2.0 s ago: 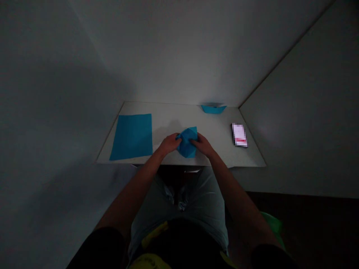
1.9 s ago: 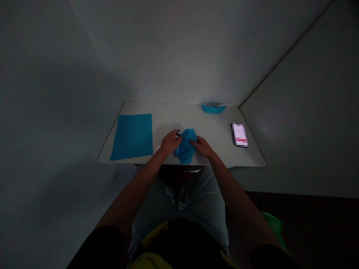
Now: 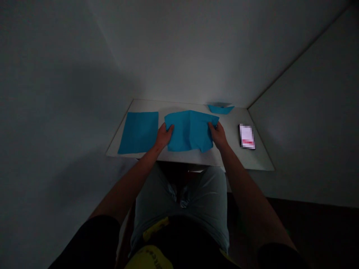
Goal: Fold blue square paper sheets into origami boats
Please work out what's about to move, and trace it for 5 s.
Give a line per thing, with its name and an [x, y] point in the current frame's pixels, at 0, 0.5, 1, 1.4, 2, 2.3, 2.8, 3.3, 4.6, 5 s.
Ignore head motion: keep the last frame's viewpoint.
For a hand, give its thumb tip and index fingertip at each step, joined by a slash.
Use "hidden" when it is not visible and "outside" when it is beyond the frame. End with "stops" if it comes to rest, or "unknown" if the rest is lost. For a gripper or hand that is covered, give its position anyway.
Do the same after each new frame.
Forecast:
blue paper sheet: [191, 131] [192, 139] [193, 140] [194, 144] [146, 131] stops
blue origami paper: [220, 109] [220, 109] [220, 109] [220, 109] [220, 109] [220, 109] [218, 112] [193, 141] [197, 141] [201, 140]
left hand: [173, 126]/[172, 125] [186, 138]/[184, 129] [184, 142]/[173, 130] [175, 134]/[171, 127] [140, 111]/[140, 105] [157, 135]/[152, 126] [155, 135]/[151, 126] [188, 138]/[186, 133] [193, 141]/[194, 135] [199, 147]/[196, 136]
right hand: [208, 121]/[206, 119] [202, 134]/[202, 127] [204, 141]/[208, 132] [204, 146]/[212, 138] [204, 146]/[213, 137] [208, 142]/[212, 135] [218, 116]/[218, 113] [197, 149]/[194, 148] [205, 134]/[203, 137] [206, 136]/[207, 138]

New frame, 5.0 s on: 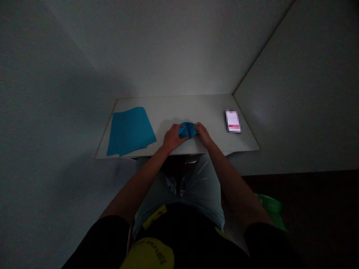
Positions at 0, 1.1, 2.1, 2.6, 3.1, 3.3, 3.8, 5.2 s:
blue origami paper: [188, 130] [190, 133] [178, 129] [170, 129] [177, 129] [174, 126] [168, 130] [170, 135]
left hand: [188, 137]/[183, 127] [186, 118]/[185, 121] [174, 128]/[172, 124] [162, 127]/[163, 130] [170, 136]/[168, 135] [167, 132]/[166, 132] [170, 134]/[172, 136] [167, 127]/[170, 128]
right hand: [192, 125]/[194, 128] [195, 128]/[195, 131] [181, 122]/[184, 124] [183, 131]/[183, 128] [183, 128]/[182, 121] [183, 126]/[181, 119] [178, 129]/[175, 119] [183, 136]/[183, 127]

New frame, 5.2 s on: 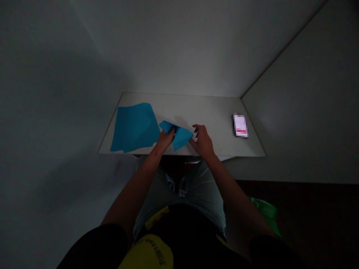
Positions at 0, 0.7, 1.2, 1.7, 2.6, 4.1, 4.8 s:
blue origami paper: [178, 134] [178, 132] [179, 130] [180, 131] [185, 125] [183, 123] [189, 128]
left hand: [175, 127]/[178, 128] [174, 131]/[175, 134] [176, 130]/[176, 134] [179, 135]/[175, 131] [179, 133]/[179, 134] [177, 133]/[173, 125] [185, 134]/[186, 134]

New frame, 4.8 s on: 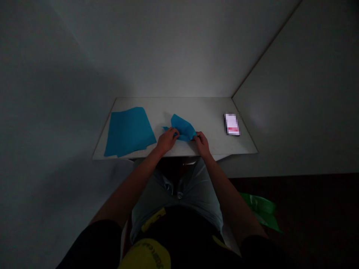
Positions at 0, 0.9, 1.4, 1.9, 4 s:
blue origami paper: [182, 129] [181, 137] [184, 144] [185, 138] [134, 127]
left hand: [178, 135]/[179, 136] [167, 139]/[166, 138] [173, 145]/[172, 142] [168, 141]/[168, 139] [117, 137]/[112, 134]
right hand: [193, 136]/[194, 138] [205, 135]/[206, 137] [190, 134]/[195, 130] [200, 123]/[201, 125] [200, 132]/[203, 122]

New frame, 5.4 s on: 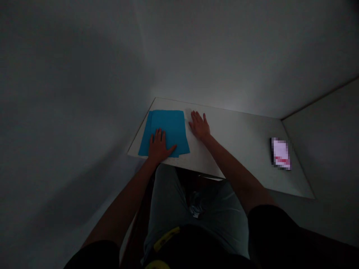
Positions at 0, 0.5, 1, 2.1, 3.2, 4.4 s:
blue origami paper: [167, 132] [169, 131] [170, 130] [217, 149] [213, 144] [216, 159]
left hand: [175, 144]/[164, 130] [175, 153]/[172, 138] [172, 151]/[175, 145] [218, 147]/[217, 139] [212, 133]/[207, 122] [203, 163]/[202, 148]
right hand: [189, 123]/[191, 113] [233, 157]/[237, 146] [233, 157]/[234, 147] [224, 143]/[218, 135] [216, 155]/[217, 144] [229, 166]/[231, 151]

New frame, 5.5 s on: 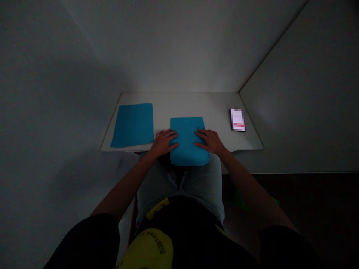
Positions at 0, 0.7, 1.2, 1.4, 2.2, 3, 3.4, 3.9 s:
blue origami paper: [188, 140] [188, 128] [189, 132] [191, 131] [185, 132] [188, 136] stops
left hand: [178, 144]/[179, 135] [175, 115]/[174, 113] [186, 134]/[185, 125] [185, 134]/[184, 124] [180, 134]/[176, 117] [183, 144]/[184, 140] [183, 138]/[183, 136] [181, 135]/[182, 136]
right hand: [194, 144]/[194, 133] [201, 118]/[202, 115] [189, 131]/[189, 123] [199, 126]/[201, 117] [194, 134]/[191, 127] [191, 150]/[191, 135] [194, 141]/[190, 135] [196, 136]/[191, 134]

